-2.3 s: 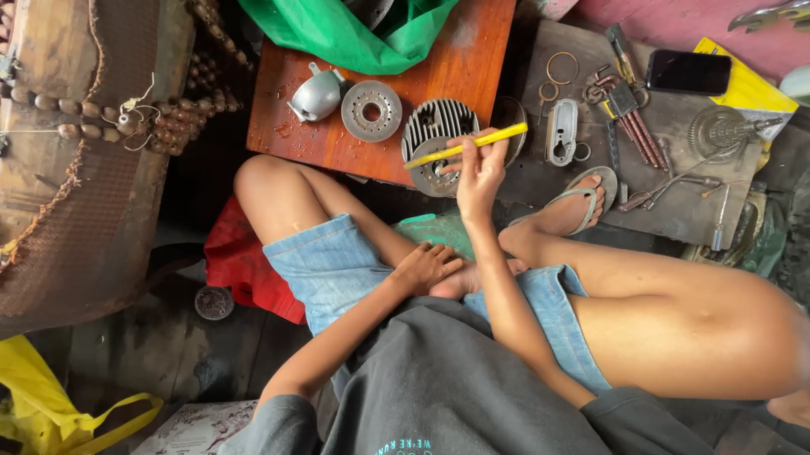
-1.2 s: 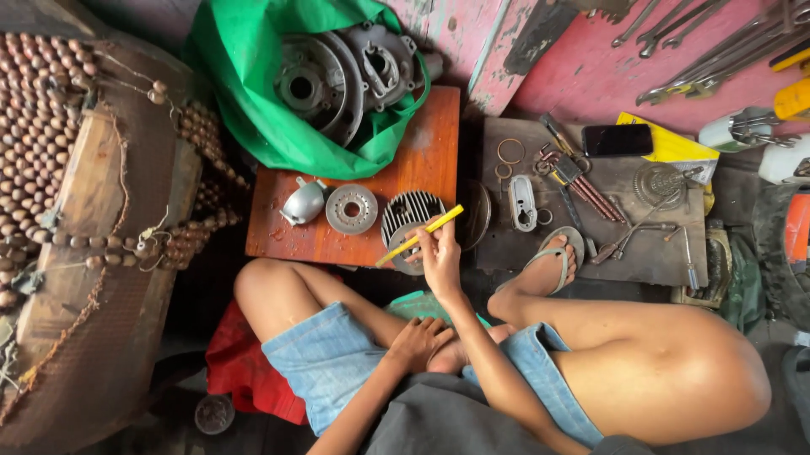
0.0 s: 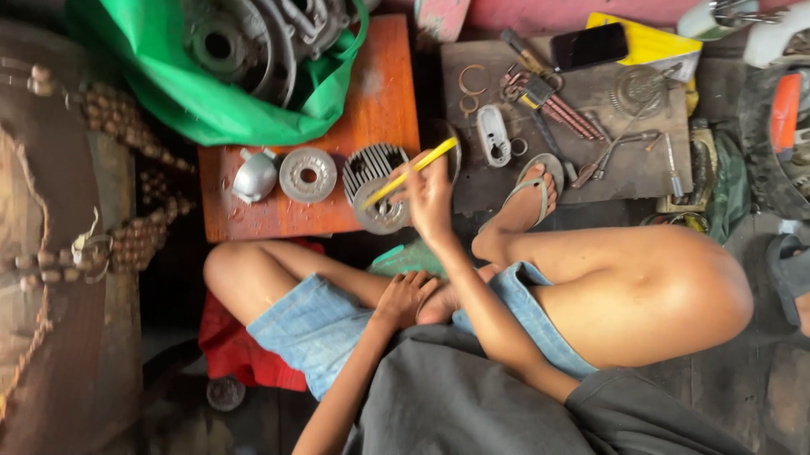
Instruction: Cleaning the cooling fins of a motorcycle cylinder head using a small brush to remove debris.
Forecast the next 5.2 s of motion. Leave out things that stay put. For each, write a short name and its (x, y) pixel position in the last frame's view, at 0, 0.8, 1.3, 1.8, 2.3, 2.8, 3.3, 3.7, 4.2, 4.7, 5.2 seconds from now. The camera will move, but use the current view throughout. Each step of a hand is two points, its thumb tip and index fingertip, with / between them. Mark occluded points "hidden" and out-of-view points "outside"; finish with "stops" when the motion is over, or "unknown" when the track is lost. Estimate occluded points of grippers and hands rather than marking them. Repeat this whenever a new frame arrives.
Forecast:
yellow toothbrush: (410, 173) (414, 173) (386, 190) (408, 174) (405, 179) (408, 176) (395, 184) (392, 187) (411, 171) (417, 173) (383, 192)
right hand: (411, 167)/(414, 161) (417, 166)/(421, 160) (387, 183)/(393, 176) (412, 168)/(414, 162) (410, 171)/(413, 165) (415, 168)/(417, 162) (396, 175)/(401, 170) (392, 179)/(398, 173) (417, 163)/(421, 157) (419, 166)/(423, 162) (382, 185)/(389, 177)

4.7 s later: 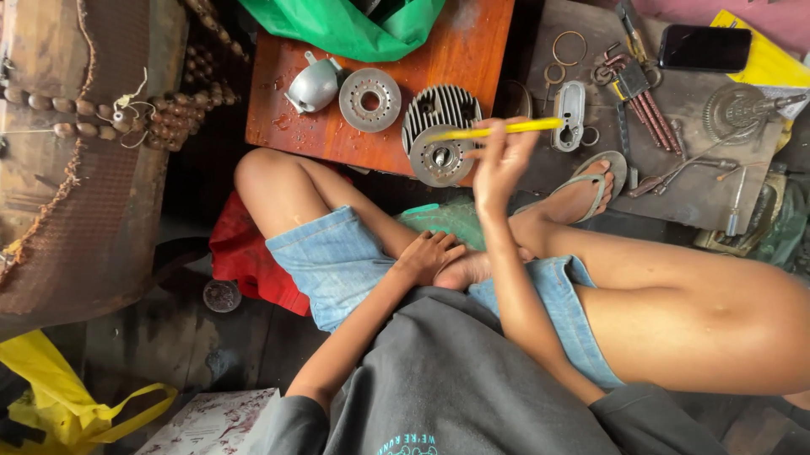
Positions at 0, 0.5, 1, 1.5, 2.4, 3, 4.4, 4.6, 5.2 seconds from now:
yellow toothbrush: (497, 130) (456, 140) (502, 125) (468, 138) (477, 131) (483, 136) (504, 122) (458, 136) (506, 123)
right hand: (503, 123)/(508, 119) (458, 132)/(466, 126) (513, 118)/(518, 114) (474, 130)/(480, 126) (483, 123)/(488, 119) (487, 128)/(494, 122) (520, 115)/(526, 110) (500, 117)/(506, 113) (515, 115)/(521, 111)

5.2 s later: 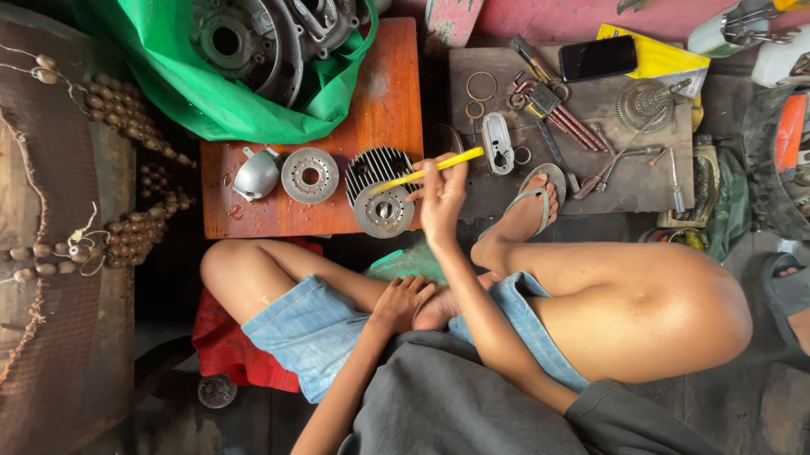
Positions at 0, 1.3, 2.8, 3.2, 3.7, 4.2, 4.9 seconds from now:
yellow toothbrush: (427, 172) (393, 191) (420, 176) (415, 178) (386, 191) (407, 179) (396, 185)
right hand: (432, 163)/(437, 158) (395, 182)/(401, 176) (426, 170)/(431, 165) (421, 172)/(426, 167) (387, 184)/(396, 179) (411, 173)/(416, 166) (403, 177)/(409, 171)

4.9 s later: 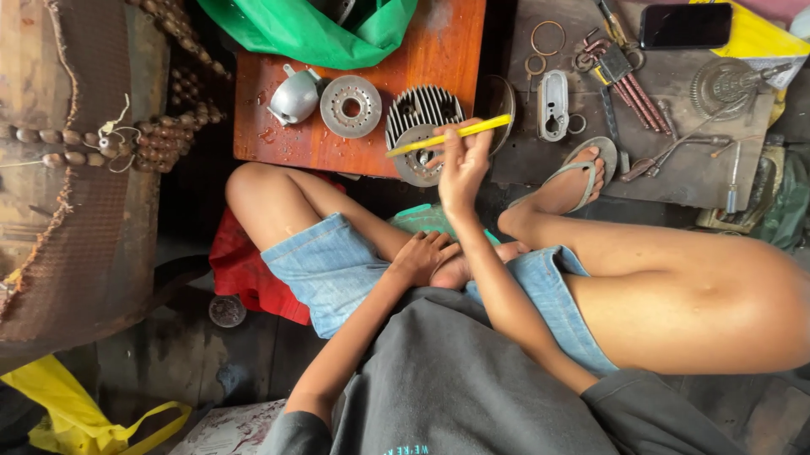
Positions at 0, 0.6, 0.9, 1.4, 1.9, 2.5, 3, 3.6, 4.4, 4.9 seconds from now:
yellow toothbrush: (449, 135) (488, 124) (471, 124) (489, 124) (476, 132) (455, 135) (497, 122) (447, 140) (441, 141) (478, 126)
right hand: (459, 127)/(466, 121) (500, 119)/(506, 114) (476, 119)/(482, 113) (502, 119)/(506, 114) (480, 127)/(484, 122) (456, 130)/(464, 126) (505, 118)/(511, 113) (446, 134)/(455, 130) (441, 135)/(451, 132) (486, 120)/(491, 117)

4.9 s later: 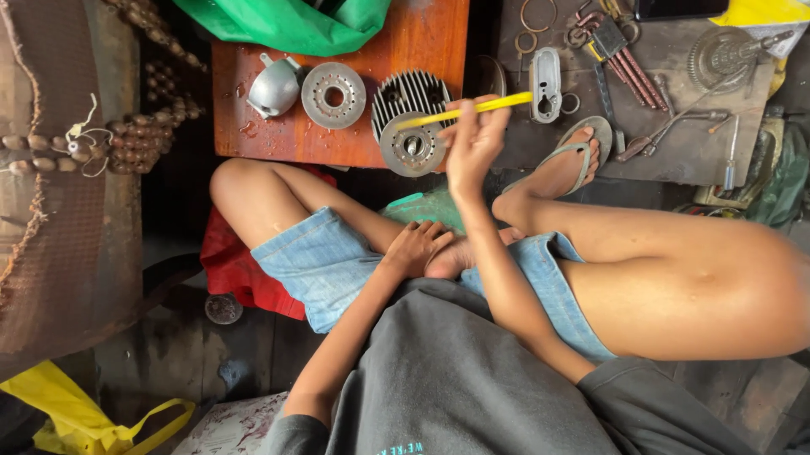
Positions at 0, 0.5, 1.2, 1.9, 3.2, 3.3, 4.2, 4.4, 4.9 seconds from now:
yellow toothbrush: (463, 111) (505, 104) (481, 117) (472, 122) (431, 126) (445, 117) (442, 123) (449, 114) (455, 110)
left hand: (432, 264)/(448, 238) (424, 262)/(440, 234) (388, 133)/(384, 122) (389, 154)/(388, 147) (403, 178)/(409, 170) (403, 178)/(412, 166) stops
right hand: (472, 105)/(477, 101) (515, 97)/(522, 97) (498, 102)/(496, 103) (491, 107)/(490, 108) (421, 126)/(480, 74) (434, 113)/(520, 69) (446, 112)/(504, 88) (455, 104)/(516, 80) (466, 103)/(525, 82)

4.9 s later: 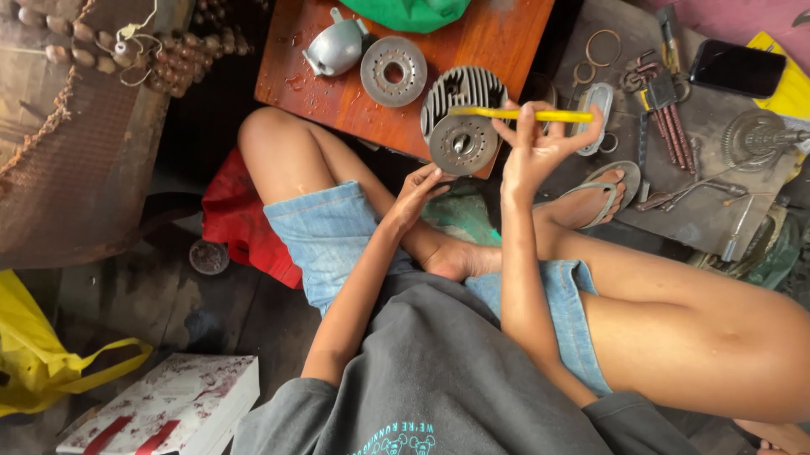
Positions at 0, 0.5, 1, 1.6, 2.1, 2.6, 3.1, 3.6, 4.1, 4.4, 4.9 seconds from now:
yellow toothbrush: (520, 114) (495, 124) (479, 131) (493, 130) (469, 141) (511, 129) (492, 133) (482, 136) (514, 127) (480, 135) (515, 130)
left hand: (440, 168)/(451, 163) (439, 170)/(451, 165) (436, 177)/(447, 172) (436, 178)/(449, 181) stops
right hand: (534, 109)/(599, 104) (503, 113)/(567, 95) (483, 123)/(547, 93) (503, 123)/(567, 102) (472, 134)/(534, 102) (519, 122)/(586, 102) (499, 127)/(563, 106) (488, 130)/(552, 104) (520, 124)/(587, 103) (484, 132)/(545, 100) (522, 126)/(593, 105)

